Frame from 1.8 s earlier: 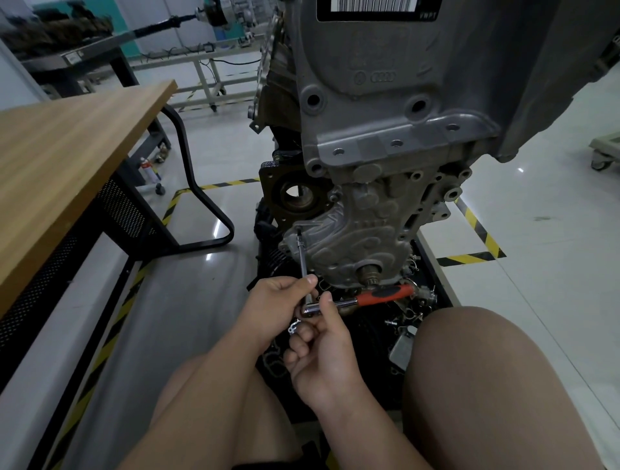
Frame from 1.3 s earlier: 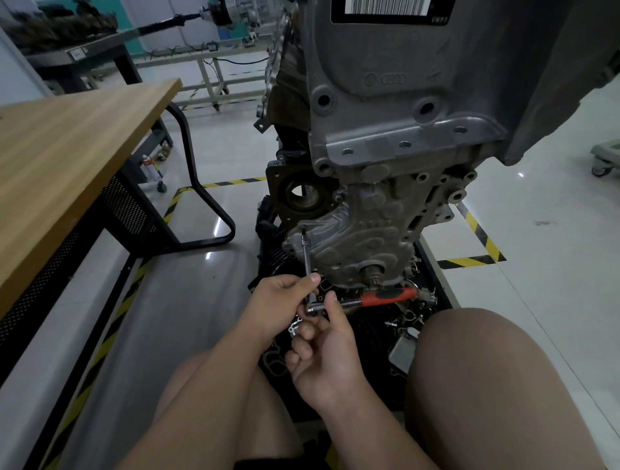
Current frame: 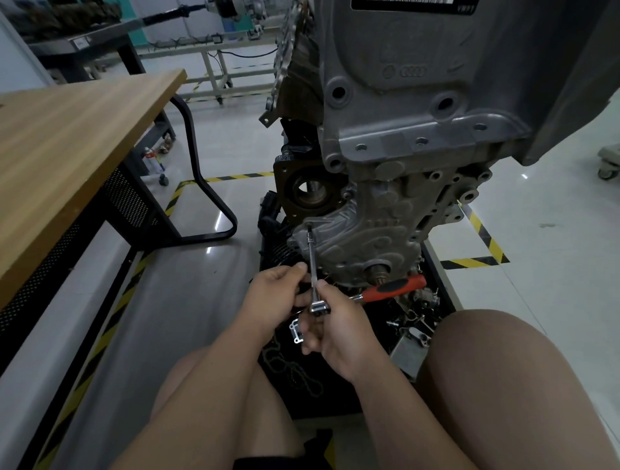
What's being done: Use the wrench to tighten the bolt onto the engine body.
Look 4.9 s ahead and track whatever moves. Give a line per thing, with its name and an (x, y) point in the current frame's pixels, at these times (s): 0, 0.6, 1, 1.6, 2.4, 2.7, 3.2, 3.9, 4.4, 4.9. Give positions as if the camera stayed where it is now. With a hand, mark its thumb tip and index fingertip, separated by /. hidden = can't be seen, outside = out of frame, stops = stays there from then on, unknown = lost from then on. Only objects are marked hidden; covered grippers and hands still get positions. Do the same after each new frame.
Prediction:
red-handled ratchet wrench with extension: (349, 299) (395, 299) (416, 325) (408, 329) (405, 331) (394, 338) (396, 339) (401, 332) (368, 359) (343, 339)
small metal bolt: hidden (281, 284) (307, 297) (297, 299) (310, 293) (310, 295) (307, 293) (315, 291) hidden hidden
left hand: (304, 263)/(312, 280) (289, 268)/(291, 265) (318, 281)/(320, 278) (298, 277)/(302, 284) (311, 275)/(321, 281) (310, 275)/(326, 284) (304, 276)/(317, 285) (309, 274)/(319, 283) (312, 274)/(319, 287) (304, 257)/(310, 270)
right hand: (313, 280)/(293, 305) (342, 295)/(336, 327) (370, 317)/(363, 347) (362, 325)/(360, 352) (363, 326)/(359, 352) (360, 345)/(351, 374) (360, 347)/(352, 376) (362, 341)/(350, 370) (350, 345)/(337, 363) (311, 341)/(294, 351)

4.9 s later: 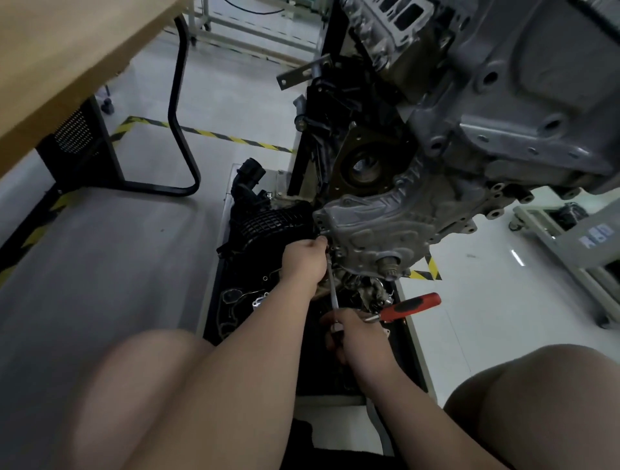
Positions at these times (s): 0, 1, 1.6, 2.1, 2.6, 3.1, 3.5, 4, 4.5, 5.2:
red-handled ratchet wrench with extension: (368, 320) (358, 301) (351, 307) (354, 308) (349, 304) (335, 302) (333, 310) (356, 314) (356, 306) (333, 309)
left hand: (321, 234)/(328, 248) (325, 228)/(322, 251) (343, 263)/(336, 288) (333, 261)/(333, 283) (329, 257)/(330, 281) (330, 257)/(334, 279) (329, 259)/(329, 282) (333, 260)/(329, 283) (332, 260)/(321, 283) (331, 257)/(337, 281)
right hand: (329, 318)/(315, 325) (329, 299)/(325, 318) (342, 285)/(340, 291) (325, 295)/(318, 306) (321, 295)/(313, 302) (344, 289)/(331, 295) (344, 293)/(326, 311) (336, 291)/(313, 305) (330, 293)/(317, 313) (343, 292)/(326, 308)

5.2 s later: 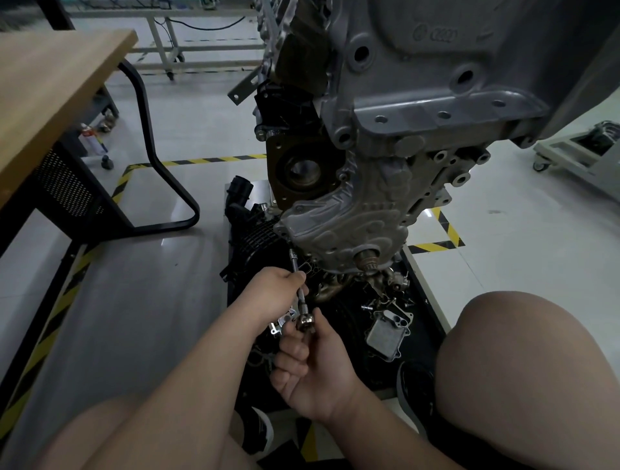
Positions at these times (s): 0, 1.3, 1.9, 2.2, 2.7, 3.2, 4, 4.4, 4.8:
red-handled ratchet wrench with extension: (306, 323) (305, 321) (306, 320) (302, 322) (328, 307) (309, 317) (305, 320) (326, 309) (335, 316)
left hand: (302, 267)/(309, 292) (298, 269)/(303, 295) (305, 274)/(305, 300) (304, 277)/(299, 303) (307, 275)/(302, 303) (308, 271)/(309, 298) (305, 277)/(302, 302) (307, 279)/(293, 304) (306, 274)/(301, 302)
right hand: (314, 302)/(286, 329) (308, 303)/(291, 332) (310, 302)/(293, 329) (308, 300)/(288, 330) (290, 313)/(321, 343) (311, 296)/(293, 329) (311, 296)/(287, 333) (289, 318)/(313, 339) (311, 298)/(292, 335)

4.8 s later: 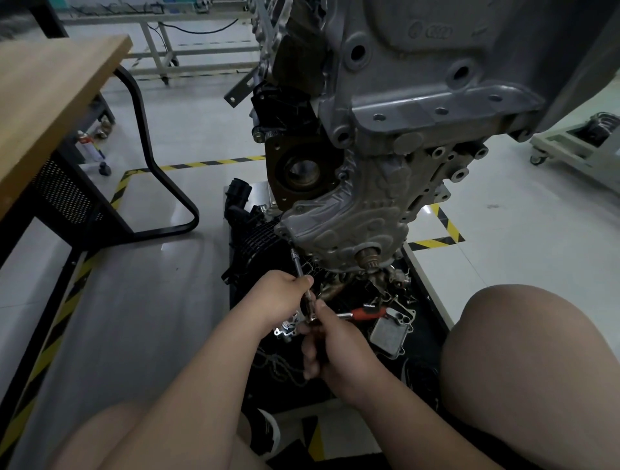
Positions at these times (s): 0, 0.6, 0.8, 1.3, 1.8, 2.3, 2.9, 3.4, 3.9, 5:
red-handled ratchet wrench with extension: (339, 315) (315, 318) (313, 318) (337, 312) (337, 314) (314, 317) (330, 310) (312, 320) (330, 322) (317, 314)
left hand: (308, 274)/(305, 302) (313, 276)/(313, 301) (312, 277)/(303, 305) (311, 280)/(298, 309) (311, 277)/(293, 307) (307, 271)/(311, 297) (308, 279)/(291, 303) (306, 276)/(301, 304) (309, 280)/(300, 306) (312, 273)/(318, 295)
right hand: (314, 297)/(296, 336) (316, 298)/(300, 327) (316, 297)/(294, 333) (307, 304)/(311, 350) (316, 301)/(300, 339) (313, 303)/(299, 325) (298, 318)/(317, 340) (313, 305)/(301, 328) (310, 301)/(289, 338) (321, 291)/(301, 324)

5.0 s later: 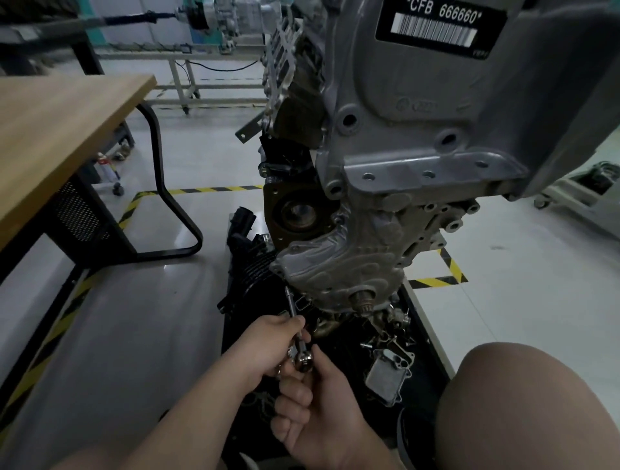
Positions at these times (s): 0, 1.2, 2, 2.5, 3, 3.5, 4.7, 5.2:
red-handled ratchet wrench with extension: (303, 359) (304, 362) (324, 358) (297, 360) (291, 363) (291, 362) (298, 364) (324, 359)
left hand: (303, 313)/(307, 338) (301, 319)/(306, 343) (301, 324)/(290, 355) (278, 285)/(284, 299) (283, 276)/(278, 291) (279, 275)/(270, 287) (292, 303)/(296, 323) (296, 303)/(297, 326)
right hand: (310, 335)/(284, 371) (308, 342)/(283, 377) (288, 360)/(302, 393) (302, 343)/(276, 376) (296, 346)/(275, 375) (297, 345)/(276, 379) (302, 345)/(283, 372) (290, 354)/(294, 397)

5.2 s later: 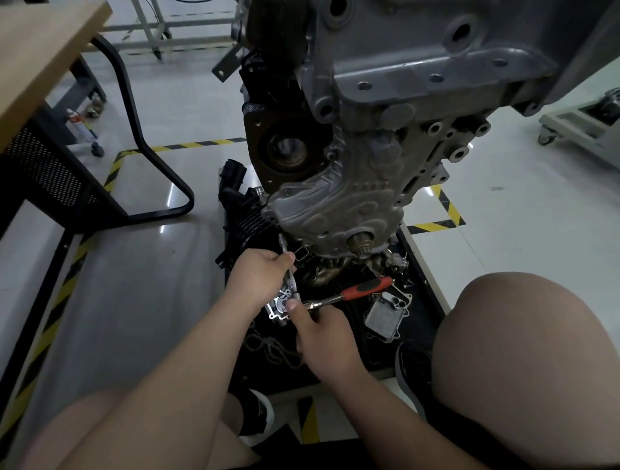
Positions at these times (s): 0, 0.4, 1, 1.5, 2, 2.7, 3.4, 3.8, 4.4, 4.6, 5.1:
red-handled ratchet wrench with extension: (325, 301) (321, 297) (307, 303) (321, 307) (320, 293) (303, 306) (324, 298) (322, 305) (298, 306) (297, 305) (319, 293)
left hand: (292, 249)/(295, 272) (292, 249)/(295, 273) (290, 260)/(301, 272) (291, 254)/(297, 273) (294, 254)/(296, 276) (294, 268)/(293, 284) (296, 263)/(278, 283) (298, 260)/(280, 281) (294, 267)/(288, 287) (295, 264)/(290, 289) (296, 267)/(275, 286)
right hand: (290, 299)/(296, 337) (285, 303)/(305, 330) (309, 287)/(292, 311) (297, 292)/(279, 325) (284, 304)/(314, 327) (311, 288)/(284, 315) (284, 303)/(310, 336) (299, 289)/(281, 321) (302, 287)/(281, 316) (301, 287)/(278, 321) (283, 305)/(309, 329)

